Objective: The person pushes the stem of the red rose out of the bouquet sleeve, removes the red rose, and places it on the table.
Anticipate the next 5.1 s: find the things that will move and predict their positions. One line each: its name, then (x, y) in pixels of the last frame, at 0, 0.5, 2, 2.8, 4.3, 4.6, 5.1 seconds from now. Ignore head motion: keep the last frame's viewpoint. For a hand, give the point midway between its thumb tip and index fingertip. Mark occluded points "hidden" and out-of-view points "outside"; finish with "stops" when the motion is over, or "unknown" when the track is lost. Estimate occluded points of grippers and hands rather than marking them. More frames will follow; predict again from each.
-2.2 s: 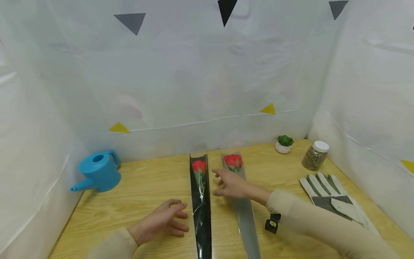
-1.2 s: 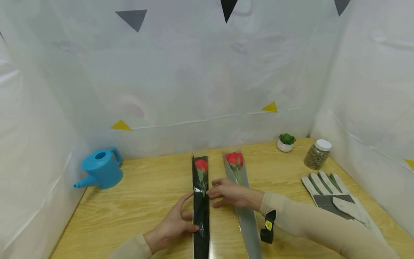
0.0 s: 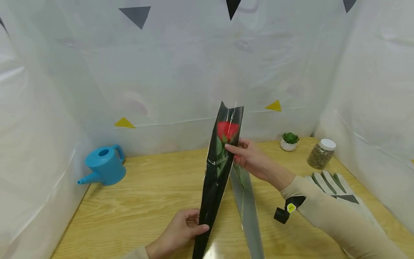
red rose: (224, 149) (227, 148) (224, 137) (228, 132) stops
left hand: (208, 226) (209, 226) (208, 218) (207, 225) (213, 229) (213, 226) (213, 223)
right hand: (226, 144) (225, 151) (219, 156) (223, 150) (226, 148) (226, 151) (225, 156)

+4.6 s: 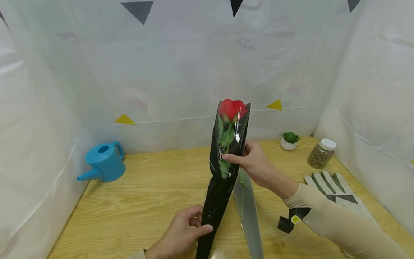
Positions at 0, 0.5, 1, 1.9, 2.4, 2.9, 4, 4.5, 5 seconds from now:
red rose: (228, 134) (229, 133) (226, 132) (229, 132) (234, 128) (238, 124) (232, 121) (230, 119) (240, 112)
right hand: (227, 149) (225, 155) (224, 164) (223, 169) (227, 163) (229, 157) (224, 165) (220, 171) (226, 158)

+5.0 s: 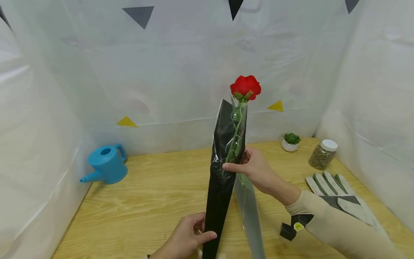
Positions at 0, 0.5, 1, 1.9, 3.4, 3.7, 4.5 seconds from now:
black bouquet sleeve: (222, 180) (220, 183) (217, 186) (226, 187) (227, 189) (226, 189) (223, 193)
red rose: (240, 114) (235, 118) (227, 121) (243, 128) (245, 121) (242, 121) (241, 135)
left hand: (213, 232) (216, 215) (215, 216) (215, 220) (218, 228) (221, 225) (216, 219)
right hand: (226, 160) (223, 166) (218, 171) (235, 141) (236, 150) (232, 151) (249, 122)

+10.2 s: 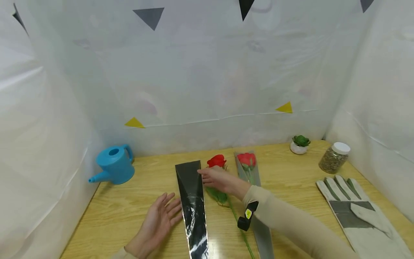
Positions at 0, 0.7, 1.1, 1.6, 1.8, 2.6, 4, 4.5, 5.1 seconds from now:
translucent grey bouquet sleeve: (261, 230) (261, 230) (256, 208) (258, 197) (247, 183) (234, 180) (228, 183) (235, 181) (242, 178)
red rose: (249, 172) (249, 172) (248, 175) (250, 165) (257, 141) (248, 151) (240, 149) (249, 142) (261, 137)
left hand: (172, 194) (170, 190) (175, 192) (191, 201) (209, 213) (217, 226) (220, 221) (221, 226) (222, 229)
right hand: (201, 171) (241, 150) (255, 162) (249, 165) (247, 146) (245, 147) (229, 172) (237, 155) (248, 143)

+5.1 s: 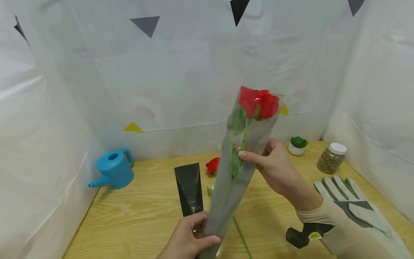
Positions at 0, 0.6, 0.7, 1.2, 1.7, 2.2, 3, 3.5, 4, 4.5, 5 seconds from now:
translucent grey bouquet sleeve: (234, 176) (231, 177) (231, 178) (225, 178) (221, 180) (225, 178) (229, 174) (232, 176) (230, 179) (229, 182) (226, 187)
red rose: (246, 135) (244, 136) (243, 136) (231, 132) (230, 130) (237, 125) (247, 119) (255, 126) (248, 128) (245, 128) (240, 128)
left hand: (220, 230) (219, 233) (219, 233) (218, 227) (216, 222) (219, 225) (219, 224) (216, 230) (213, 234) (217, 231) (216, 230)
right hand: (244, 145) (241, 148) (239, 150) (230, 166) (225, 171) (230, 165) (233, 159) (245, 144) (239, 149) (234, 155) (228, 164)

